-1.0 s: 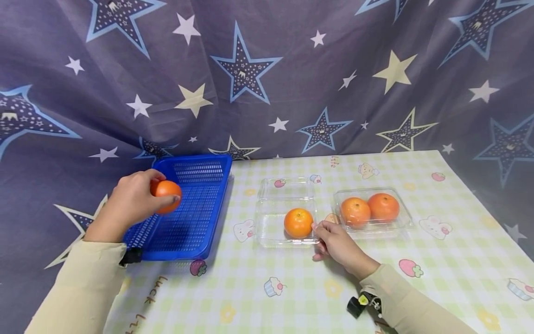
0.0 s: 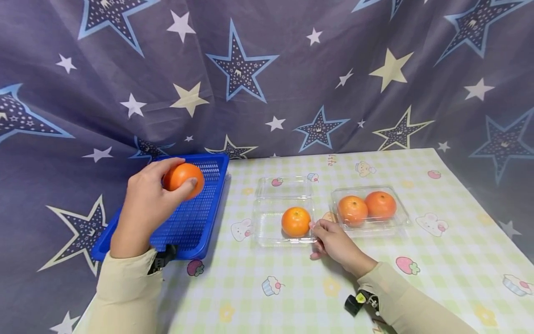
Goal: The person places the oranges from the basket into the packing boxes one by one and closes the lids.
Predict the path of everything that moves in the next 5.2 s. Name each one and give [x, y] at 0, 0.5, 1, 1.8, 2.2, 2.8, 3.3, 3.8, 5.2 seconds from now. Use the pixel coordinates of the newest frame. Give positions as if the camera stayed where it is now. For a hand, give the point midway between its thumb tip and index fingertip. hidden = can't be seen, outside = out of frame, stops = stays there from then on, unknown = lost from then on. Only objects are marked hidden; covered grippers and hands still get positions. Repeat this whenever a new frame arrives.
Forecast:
orange: [185, 181] [203, 177] [237, 187] [264, 206] [268, 211] [270, 214] [270, 216] [270, 218] [269, 222]
left hand: [184, 169] [201, 164] [233, 176] [260, 194] [266, 199] [266, 202] [265, 203] [264, 206] [257, 196]

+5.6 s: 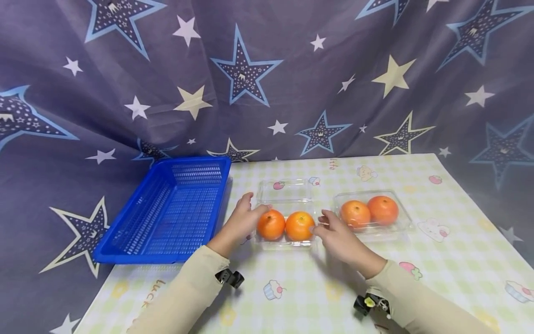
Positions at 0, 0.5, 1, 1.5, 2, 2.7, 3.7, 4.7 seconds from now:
left hand: [255, 197] [251, 188] [253, 182] [253, 184] [253, 186] [248, 174] [241, 189] [245, 217]
right hand: [310, 217] [310, 193] [302, 191] [301, 191] [305, 187] [307, 180] [311, 190] [311, 212]

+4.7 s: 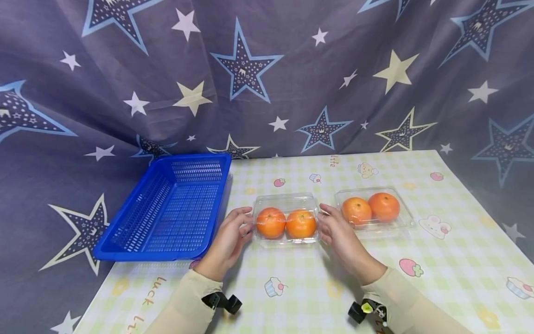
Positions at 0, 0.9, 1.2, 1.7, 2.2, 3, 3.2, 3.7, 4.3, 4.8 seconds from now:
left hand: [246, 214] [247, 224] [249, 229] [252, 239] stops
right hand: [312, 209] [312, 224] [313, 228] [311, 237] stops

